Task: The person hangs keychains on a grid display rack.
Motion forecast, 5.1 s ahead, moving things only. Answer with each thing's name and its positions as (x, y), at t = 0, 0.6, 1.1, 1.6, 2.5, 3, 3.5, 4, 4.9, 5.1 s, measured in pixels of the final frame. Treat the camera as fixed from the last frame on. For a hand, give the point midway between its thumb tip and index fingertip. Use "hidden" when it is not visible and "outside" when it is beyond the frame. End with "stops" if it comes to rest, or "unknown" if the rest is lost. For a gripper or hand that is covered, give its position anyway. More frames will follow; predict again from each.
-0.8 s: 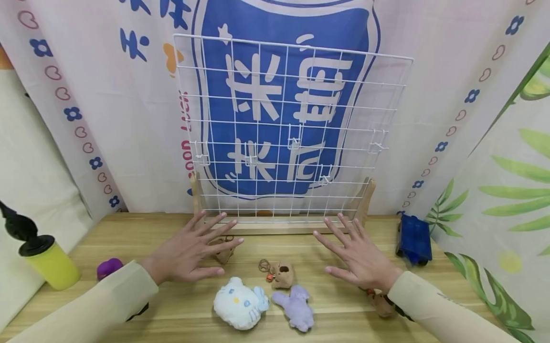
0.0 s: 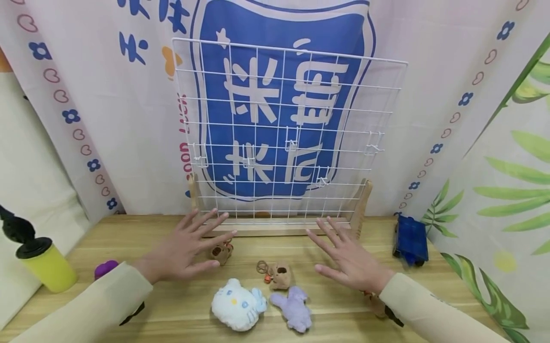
white cat plush keychain: (237, 306) (237, 306) (237, 306) (234, 304) (231, 303) (231, 303) (232, 303) (233, 304) (231, 301) (233, 285)
left hand: (220, 247) (189, 226) (194, 224) (195, 225) (195, 227) stops
right hand: (303, 249) (260, 283) (253, 301) (244, 303) (248, 301) (249, 297) (251, 289) (254, 279) (240, 260) (231, 251)

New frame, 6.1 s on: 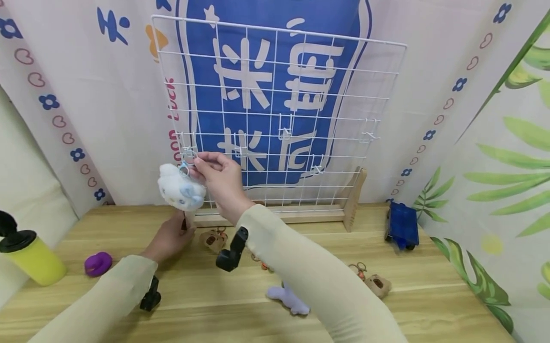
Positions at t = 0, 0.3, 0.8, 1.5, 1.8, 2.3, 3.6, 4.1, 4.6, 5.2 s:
white cat plush keychain: (180, 189) (182, 181) (187, 187) (189, 186) (194, 184) stops
right hand: (188, 160) (186, 155) (186, 159) (199, 170) (211, 182) (219, 224) (215, 241) (217, 240) (221, 233) (217, 226)

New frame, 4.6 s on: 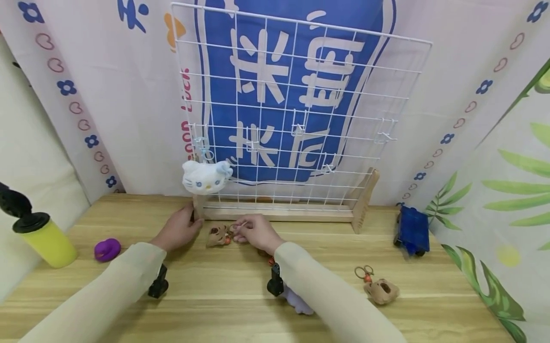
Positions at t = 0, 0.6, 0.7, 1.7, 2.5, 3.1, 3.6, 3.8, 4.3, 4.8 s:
brown capybara plush keychain: (218, 236) (223, 243) (229, 241) (244, 184) (246, 172) (244, 175) (246, 174) (249, 176) stops
right hand: (228, 228) (225, 220) (225, 219) (249, 161) (250, 150) (248, 154) (257, 163) (260, 172) (255, 225) (254, 246)

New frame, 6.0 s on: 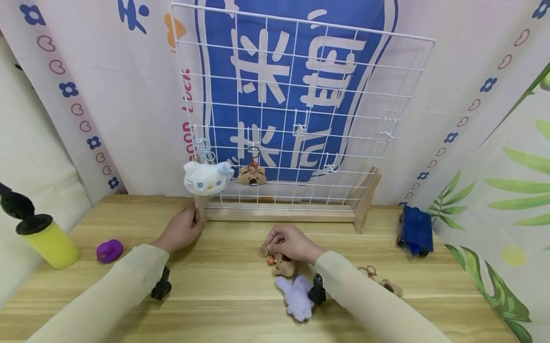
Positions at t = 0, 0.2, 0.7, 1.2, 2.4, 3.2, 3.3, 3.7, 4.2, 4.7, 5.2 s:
brown capybara plush keychain: (283, 265) (284, 265) (277, 264) (273, 247) (295, 166) (293, 163) (291, 164) (290, 164) (293, 161) (291, 162) (296, 162)
right hand: (260, 247) (261, 246) (263, 241) (271, 222) (306, 134) (297, 135) (296, 135) (297, 141) (298, 145) (294, 162) (281, 221)

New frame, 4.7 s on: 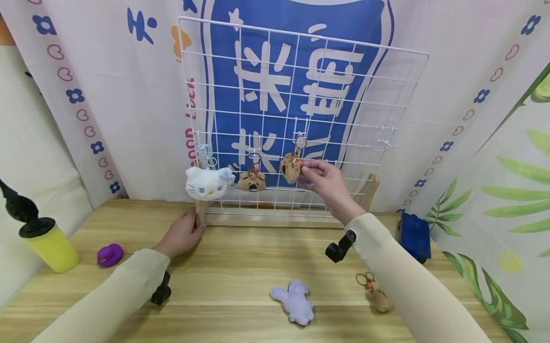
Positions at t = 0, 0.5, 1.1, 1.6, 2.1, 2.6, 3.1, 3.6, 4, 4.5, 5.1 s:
purple bunny plush keychain: (296, 302) (296, 302) (295, 305) (304, 317) (306, 320) (310, 324) (310, 321) (306, 310) (303, 287) (318, 236) (325, 213)
right hand: (295, 168) (281, 226) (280, 280) (280, 293) (280, 297) (285, 299) (285, 290) (292, 273) (299, 253) (322, 213) (331, 186)

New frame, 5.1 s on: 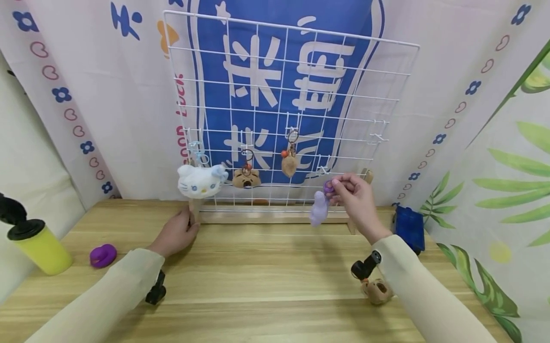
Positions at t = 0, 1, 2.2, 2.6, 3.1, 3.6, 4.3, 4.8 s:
purple bunny plush keychain: (319, 209) (321, 201) (318, 195) (316, 195) stops
right hand: (325, 182) (324, 174) (323, 180) (325, 190) (336, 225) (345, 255) (350, 274) (350, 277)

